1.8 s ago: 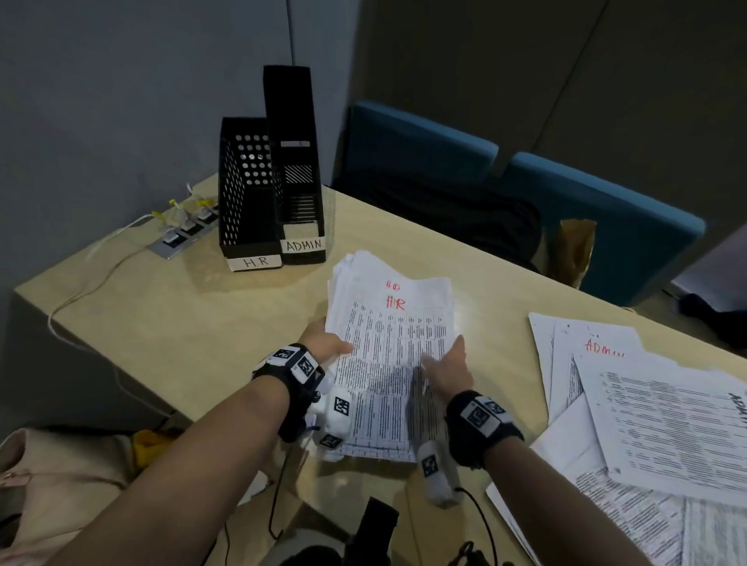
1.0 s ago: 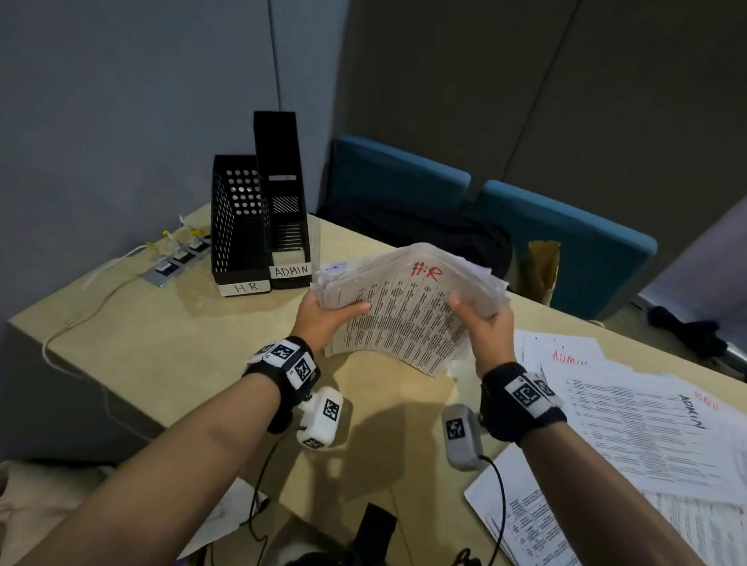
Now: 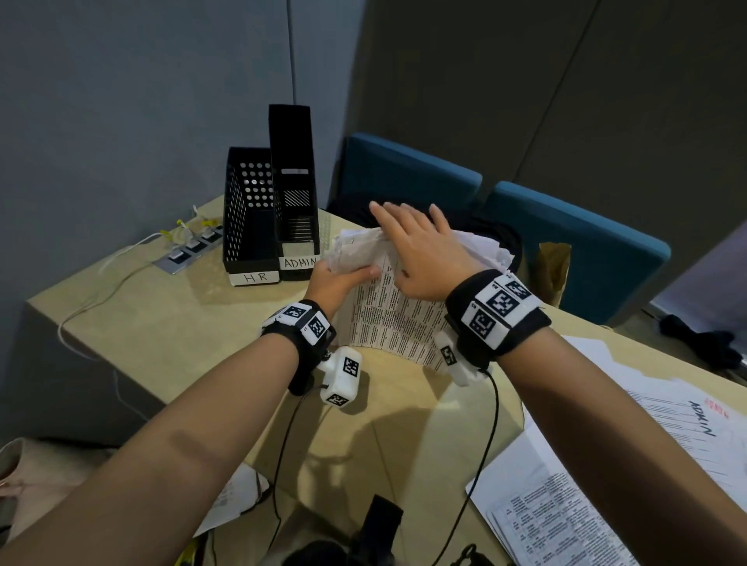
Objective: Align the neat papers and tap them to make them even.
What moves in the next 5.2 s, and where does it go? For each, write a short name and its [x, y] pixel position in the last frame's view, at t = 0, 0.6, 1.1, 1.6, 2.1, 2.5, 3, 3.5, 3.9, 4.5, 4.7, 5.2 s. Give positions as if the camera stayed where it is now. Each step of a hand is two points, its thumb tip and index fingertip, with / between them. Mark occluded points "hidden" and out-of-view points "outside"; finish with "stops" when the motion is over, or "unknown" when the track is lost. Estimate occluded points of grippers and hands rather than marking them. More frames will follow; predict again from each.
paper stack marked HR: [403, 303] [408, 293] [407, 297] [416, 304] [419, 288] [418, 302] [423, 307] [423, 294] [427, 316] [415, 296] stops
left hand: [378, 271]/[366, 249] [380, 268]/[363, 255] [450, 223]/[453, 220] [474, 253]/[477, 230] [371, 241]/[364, 228] [383, 273]/[370, 253] [387, 284]/[383, 265] [388, 259]/[389, 244] [393, 278]/[386, 264] [376, 263]/[368, 243] [378, 282]/[363, 258] [372, 284]/[371, 269]
right hand: [395, 271]/[378, 202] [450, 280]/[453, 265] [448, 280]/[454, 260] [457, 276]/[461, 272] [468, 271]/[472, 263] [489, 244]/[495, 218] [515, 243]/[504, 243] [486, 273]/[513, 235] [476, 318]/[477, 292] [460, 293]/[482, 278] [458, 290]/[499, 281] [461, 290]/[511, 261]

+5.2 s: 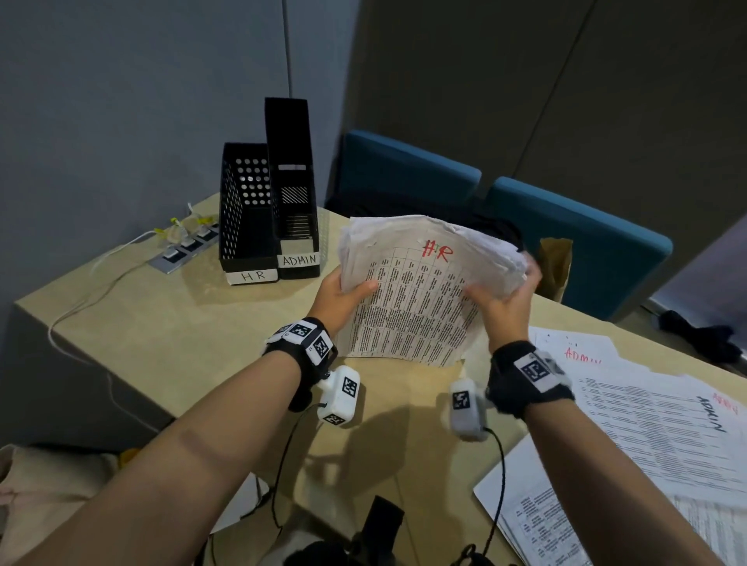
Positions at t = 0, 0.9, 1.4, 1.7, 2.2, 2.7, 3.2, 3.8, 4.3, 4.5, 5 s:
paper stack marked HR: [423, 292] [413, 288] [412, 296] [412, 318] [408, 311] [408, 308] [415, 310] [408, 310] [403, 311] [409, 309] [419, 313]
left hand: [375, 280]/[373, 264] [370, 307]/[371, 294] [360, 279]/[352, 258] [360, 310]/[343, 285] [358, 298]/[350, 280] [360, 295]/[354, 280] [362, 295]/[357, 279] [360, 298]/[354, 277] [351, 263]/[351, 261] [346, 265]/[344, 265] [436, 308]/[424, 257]
right hand: [467, 285]/[519, 254] [442, 242]/[438, 239] [471, 316]/[474, 307] [475, 310]/[504, 284] [452, 295]/[456, 247] [479, 258]/[475, 263] [503, 265]/[497, 267] [430, 290]/[424, 257] [434, 292]/[440, 274] [462, 296]/[466, 279] [476, 279]/[504, 268]

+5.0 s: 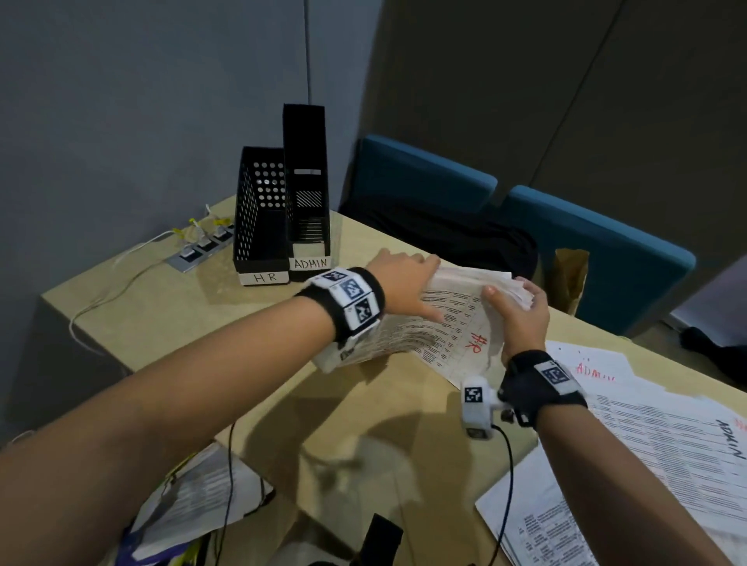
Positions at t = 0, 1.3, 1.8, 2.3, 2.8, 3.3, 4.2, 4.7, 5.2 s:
paper stack marked HR: [426, 321] [425, 317] [466, 275] [440, 285] [442, 296] [441, 306] [391, 256] [286, 194] [319, 321]
left hand: [444, 317]/[433, 266] [412, 286]/[416, 268] [410, 257]/[417, 232] [389, 290]/[383, 275] [409, 254]/[395, 236] [398, 268]/[400, 251] [329, 236]/[326, 232] [250, 174]/[251, 169] [287, 282]/[290, 276]
right hand: [485, 290]/[514, 279] [456, 310]/[454, 259] [511, 283]/[507, 284] [485, 295]/[486, 281] [509, 264]/[521, 251] [497, 276]/[516, 269] [443, 264]/[436, 250] [323, 214]/[312, 200] [382, 314]/[376, 313]

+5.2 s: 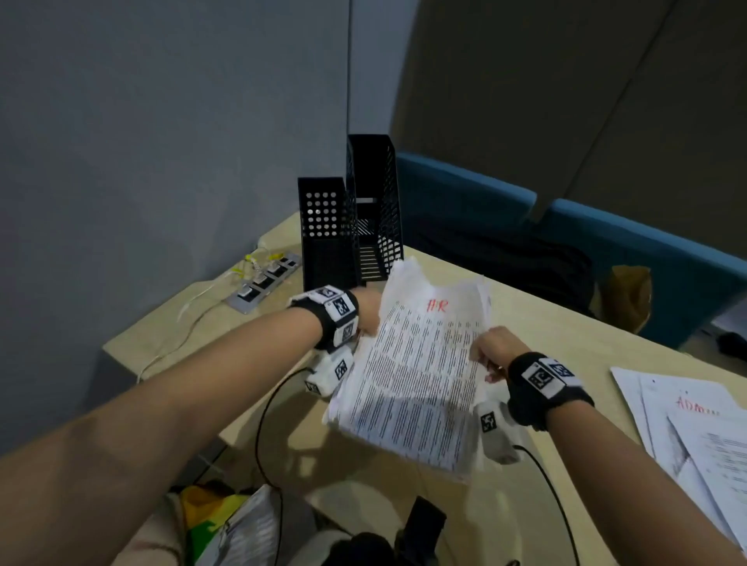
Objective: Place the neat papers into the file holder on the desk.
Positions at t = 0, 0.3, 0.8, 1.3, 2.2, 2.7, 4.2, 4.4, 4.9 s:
paper stack marked HR: [418, 371] [404, 397] [379, 412] [408, 429] [438, 429] stops
paper stack marked ADMIN: [694, 438] [694, 438] [694, 438] [694, 438] outside outside outside [743, 552] outside
left hand: [373, 327]/[371, 318] [358, 358]/[359, 345] [332, 380]/[324, 365] [430, 391]/[425, 354] [517, 440]/[490, 410] [536, 470]/[530, 468] [532, 469]/[514, 460] [515, 460]/[508, 446] [497, 309]/[494, 300]
right hand: [482, 360]/[479, 361] [470, 387]/[467, 384] [446, 395]/[450, 378] [581, 445]/[605, 417] [547, 455]/[572, 433] [564, 459]/[587, 428] [662, 498]/[745, 489] [667, 514]/[738, 502] [698, 477]/[690, 469]

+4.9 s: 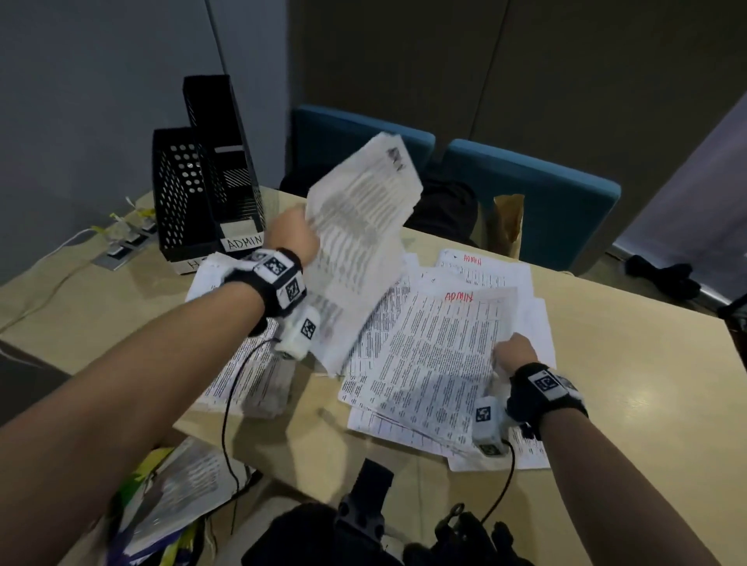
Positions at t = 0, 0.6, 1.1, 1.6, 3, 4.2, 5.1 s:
paper stack marked ADMIN: [403, 327] [405, 337] [401, 325] [439, 334] [395, 321] [417, 380] [457, 214]
left hand: [302, 225]/[307, 220] [337, 332]/[323, 318] [344, 305]/[344, 289] [384, 305]/[380, 293] [340, 269]/[338, 262] [379, 361]/[346, 314] [389, 252]/[387, 242]
right hand: [502, 354]/[504, 351] [431, 317]/[446, 326] [425, 329]/[426, 327] [486, 342]/[492, 344] [453, 362]/[452, 354] [474, 380]/[480, 386] [484, 285]/[496, 273]

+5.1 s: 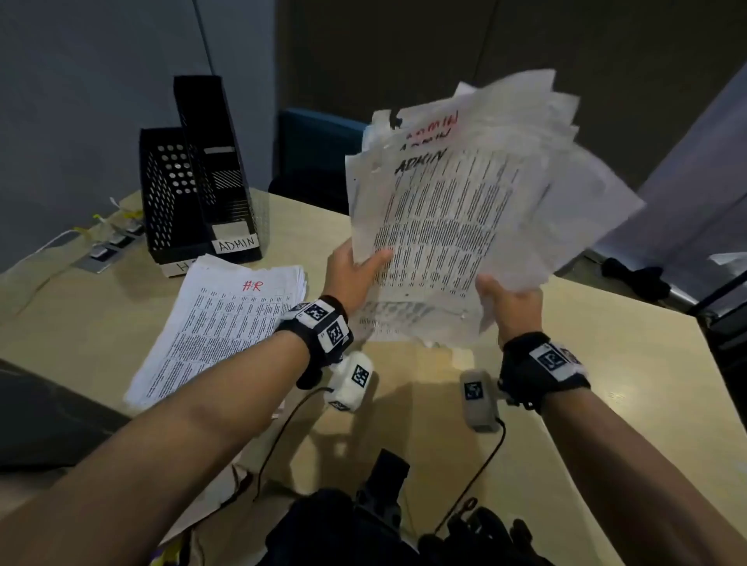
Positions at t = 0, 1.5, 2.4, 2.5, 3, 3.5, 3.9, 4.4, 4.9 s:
paper stack marked ADMIN: [455, 216] [416, 257] [398, 271] [398, 273] [409, 273] [404, 267] [402, 242] [403, 268] [404, 287]
left hand: [387, 253]/[385, 243] [380, 260]/[370, 235] [375, 251]/[360, 238] [373, 255]/[365, 241] [373, 256]/[366, 243] [373, 243]/[371, 234] [339, 246]/[328, 239] [337, 251]/[335, 233] [369, 248]/[360, 209]
right hand: [479, 285]/[489, 274] [469, 265]/[498, 235] [461, 208]/[471, 183] [427, 220]/[424, 155] [474, 259]/[525, 197] [444, 236]/[477, 157] [463, 208]/[450, 199] [458, 296]/[458, 279] [468, 286]/[487, 271]

